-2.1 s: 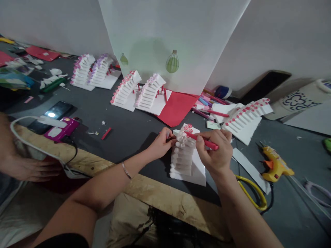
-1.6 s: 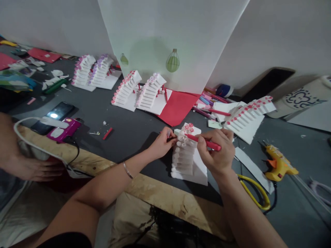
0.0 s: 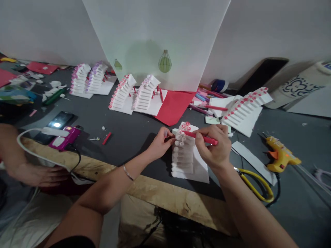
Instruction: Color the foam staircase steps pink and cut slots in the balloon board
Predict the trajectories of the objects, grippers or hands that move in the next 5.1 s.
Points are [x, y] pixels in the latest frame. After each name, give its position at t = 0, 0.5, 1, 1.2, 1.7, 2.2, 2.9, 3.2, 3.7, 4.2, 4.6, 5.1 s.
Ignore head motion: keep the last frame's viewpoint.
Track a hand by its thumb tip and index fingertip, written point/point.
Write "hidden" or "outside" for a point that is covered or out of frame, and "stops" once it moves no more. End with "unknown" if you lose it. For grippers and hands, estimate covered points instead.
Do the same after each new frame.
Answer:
right hand: [197, 134]/[196, 140] [197, 134]/[197, 140] [199, 131]/[200, 139] [200, 130]/[199, 136] [201, 129]/[202, 137] [200, 130]/[201, 137] [199, 130]/[201, 138] [202, 129]/[200, 135] [196, 132]/[195, 137] stops

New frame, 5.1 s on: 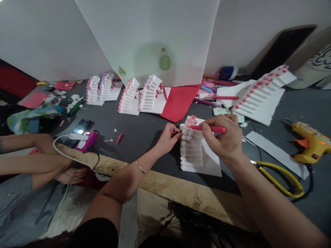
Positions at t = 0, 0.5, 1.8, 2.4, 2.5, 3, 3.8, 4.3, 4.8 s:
pink-red marker pen: [207, 128] [209, 129] [212, 126] [202, 127] [201, 128] [205, 131] [204, 131] [204, 134] [201, 132]
right hand: [202, 124]/[201, 131] [204, 124]/[205, 132] [205, 122]/[205, 130] [195, 125]/[194, 127] [196, 126]/[195, 129] [199, 127]/[201, 134] [199, 127]/[200, 133] [198, 129]/[201, 135] [197, 128]/[198, 134]

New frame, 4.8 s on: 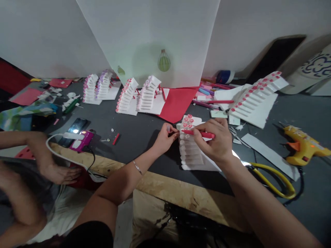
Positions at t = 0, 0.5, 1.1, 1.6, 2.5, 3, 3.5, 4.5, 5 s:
pink-red marker pen: [199, 134] [203, 135] [204, 134] [203, 132] [207, 130] [202, 131] [209, 127] [206, 126] [202, 128]
right hand: [195, 130]/[196, 136] [197, 129]/[199, 137] [199, 128]/[201, 136] [199, 128]/[200, 134] [204, 125]/[204, 133] [201, 126]/[200, 132] [207, 121]/[204, 130] [204, 121]/[201, 127] [200, 123]/[199, 128]

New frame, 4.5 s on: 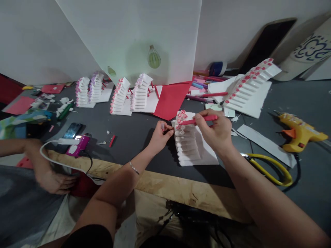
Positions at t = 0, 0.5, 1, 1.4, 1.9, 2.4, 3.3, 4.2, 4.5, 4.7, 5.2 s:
right hand: [197, 116]/[195, 123] [193, 119]/[192, 124] [196, 118]/[195, 124] [196, 120]/[195, 126] [198, 119]/[197, 127] [198, 119]/[197, 125] [196, 119]/[193, 124] [201, 117]/[198, 124] [203, 114]/[200, 120] stops

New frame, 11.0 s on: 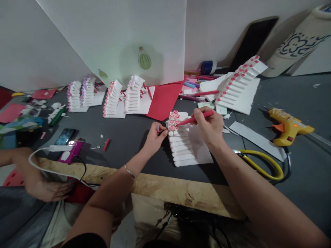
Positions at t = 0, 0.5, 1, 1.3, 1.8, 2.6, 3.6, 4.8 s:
left hand: [170, 131]/[160, 130] [169, 131]/[160, 131] [169, 131]/[161, 131] [169, 131]/[161, 131] [169, 131]/[161, 130] [169, 131]/[161, 130] [172, 141]/[161, 135] [171, 137]/[162, 133]

